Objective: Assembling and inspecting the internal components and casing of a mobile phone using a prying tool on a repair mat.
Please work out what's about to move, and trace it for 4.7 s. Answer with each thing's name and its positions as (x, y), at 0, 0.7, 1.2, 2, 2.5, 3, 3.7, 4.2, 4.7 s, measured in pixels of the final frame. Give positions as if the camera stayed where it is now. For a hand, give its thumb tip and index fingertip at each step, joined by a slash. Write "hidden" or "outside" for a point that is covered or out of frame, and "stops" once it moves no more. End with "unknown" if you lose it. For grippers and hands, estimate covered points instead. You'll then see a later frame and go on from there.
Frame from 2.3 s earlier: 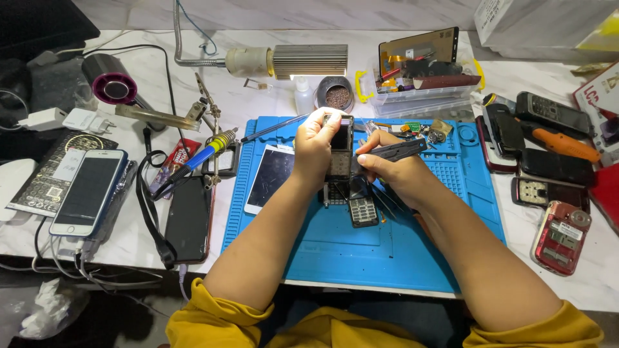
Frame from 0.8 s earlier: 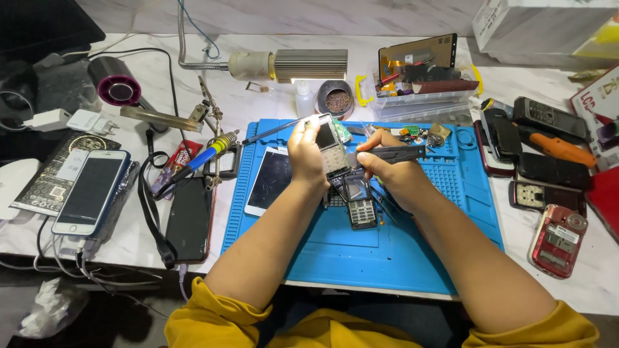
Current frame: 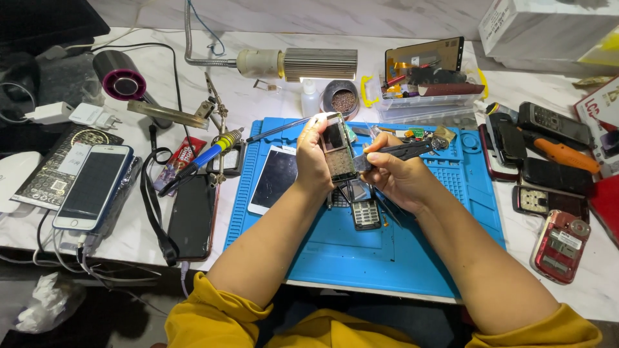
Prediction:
opened keypad phone body with screen: (338, 149) (338, 144) (338, 146) (341, 148) (345, 143) (349, 146) (345, 151) (347, 153) (349, 142)
black-handled prying tool: (397, 153) (399, 153) (403, 161) (401, 149) (404, 162) (384, 177) (395, 186) (401, 184) (395, 181)
left hand: (326, 119)/(334, 115) (324, 113)/(331, 115) (328, 115)/(332, 119) (328, 120)/(331, 125) (337, 113)/(342, 119) (363, 117)/(353, 117) (360, 106)/(359, 115) (356, 98)/(351, 120) (335, 113)/(348, 120)
right hand: (371, 155)/(371, 150) (373, 153)/(372, 149) (368, 156)/(368, 154) (369, 153)/(369, 149) (364, 152)/(366, 151) (356, 162)/(376, 175) (355, 166)/(361, 180) (356, 168)/(357, 178) (363, 158)/(375, 174)

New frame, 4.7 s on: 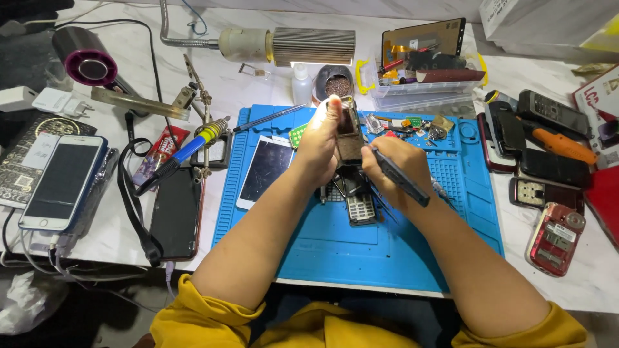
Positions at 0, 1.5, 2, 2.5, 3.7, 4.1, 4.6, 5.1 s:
opened keypad phone body with screen: (348, 132) (357, 140) (357, 140) (355, 141) (362, 141) (356, 147) (356, 148) (356, 142)
black-handled prying tool: (398, 175) (430, 145) (409, 151) (398, 158) (394, 168) (405, 166) (404, 179) (397, 173)
left hand: (334, 100)/(347, 108) (349, 106)/(355, 118) (350, 106)/(354, 122) (347, 106)/(352, 122) (356, 116)/(359, 127) (336, 114)/(356, 126) (331, 123)/(356, 129) (335, 120)/(349, 123)
right hand: (364, 150)/(375, 168) (393, 124)/(380, 115) (371, 138)/(381, 130) (374, 135)/(380, 124) (372, 148)/(380, 147) (381, 144)/(388, 144) (380, 149)/(386, 151) (375, 149)/(381, 151)

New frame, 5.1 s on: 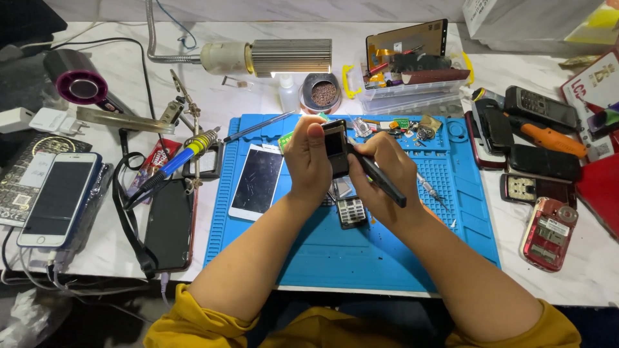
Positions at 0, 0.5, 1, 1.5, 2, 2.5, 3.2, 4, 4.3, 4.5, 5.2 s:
opened keypad phone body with screen: (336, 148) (334, 149) (335, 148) (339, 150) (350, 149) (343, 156) (341, 160) (356, 136) (345, 134) (339, 136) (354, 143)
black-handled prying tool: (377, 176) (384, 166) (393, 151) (399, 155) (378, 182) (406, 149) (399, 135) (419, 135) (405, 140) (365, 183) (378, 163)
left hand: (312, 128)/(328, 129) (310, 115)/(331, 128) (319, 106)/(339, 128) (322, 116)/(337, 132) (339, 135)/(342, 139) (320, 124)/(345, 136) (319, 113)/(347, 140) (359, 125)/(366, 118) (342, 117)/(345, 116) (332, 116)/(341, 119) (350, 124)/(347, 141)
right hand: (354, 154)/(360, 155) (354, 156)/(362, 152) (359, 143)/(366, 136) (363, 142)/(372, 136) (362, 150)/(365, 152) (367, 144)/(374, 140) (364, 138)/(370, 131) (378, 123)/(388, 118) (366, 131)/(376, 124) (342, 158)/(342, 153) (368, 133)/(368, 136)

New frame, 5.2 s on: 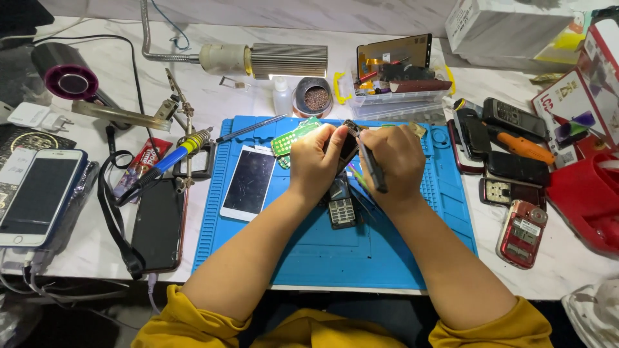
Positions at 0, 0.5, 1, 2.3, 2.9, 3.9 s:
black-handled prying tool: (371, 164) (359, 177) (409, 133) (401, 124) (417, 124) (399, 129)
left hand: (344, 127)/(341, 143) (339, 128)/(333, 147) (345, 132)/(343, 145) (340, 137)/(336, 151) (338, 130)/(330, 149) (338, 131)/(322, 151)
right hand: (362, 136)/(362, 139) (350, 143)/(353, 144) (369, 133)/(376, 131) (370, 134)/(375, 134) (377, 128)/(386, 125) (365, 143)/(369, 143)

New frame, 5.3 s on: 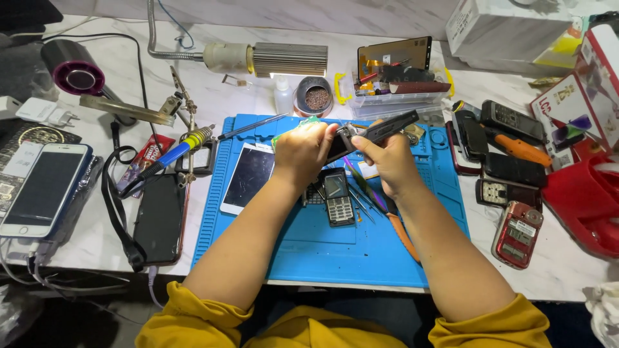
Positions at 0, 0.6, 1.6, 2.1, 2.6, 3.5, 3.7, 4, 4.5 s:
opened keypad phone body with screen: (339, 145) (329, 143) (330, 144) (334, 143) (335, 127) (341, 152) (337, 147) (329, 138) (326, 127)
black-handled prying tool: (385, 129) (380, 125) (378, 123) (381, 122) (402, 116) (386, 121) (402, 114) (443, 107) (399, 141)
left hand: (336, 128)/(321, 142) (337, 176)/(312, 146) unknown
right hand: (354, 139)/(360, 142) (354, 136)/(355, 136) (353, 133)/(358, 133) (356, 133)/(361, 133) (370, 122)/(375, 122) (378, 115)/(367, 125) (388, 112)/(380, 115) (427, 101)/(431, 100) (372, 135)/(380, 126)

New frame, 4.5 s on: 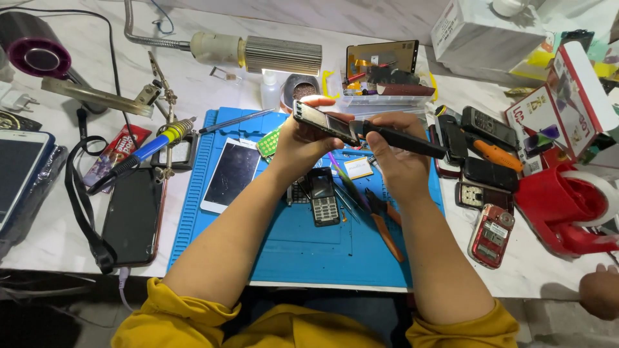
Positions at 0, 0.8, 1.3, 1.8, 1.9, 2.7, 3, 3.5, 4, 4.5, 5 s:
opened keypad phone body with screen: (326, 123) (335, 136) (336, 135) (337, 136) (337, 135) (333, 121) (329, 121) (332, 119) (332, 119) (336, 122) (337, 140)
black-handled prying tool: (399, 139) (391, 135) (392, 132) (394, 134) (391, 133) (371, 159) (356, 179) (348, 186) (348, 187) (357, 186) (388, 143)
left hand: (345, 143)/(333, 102) (342, 146)/(341, 131) (342, 142)/(340, 128) (345, 142)/(337, 133) (346, 142)/(338, 133) (343, 128)/(330, 128) (340, 134)/(337, 114) (342, 139)/(341, 100) (340, 138)/(341, 100) (347, 136)/(344, 104) (334, 113)/(346, 144)
right hand: (374, 132)/(382, 124) (369, 131)/(366, 129) (373, 127)/(371, 127) (360, 136)/(363, 134) (359, 134)/(362, 132) (352, 135)/(354, 137) (343, 146)/(341, 144) (337, 158)/(327, 153) (335, 163)/(326, 154) (342, 162)/(336, 156) (356, 138)/(351, 138)

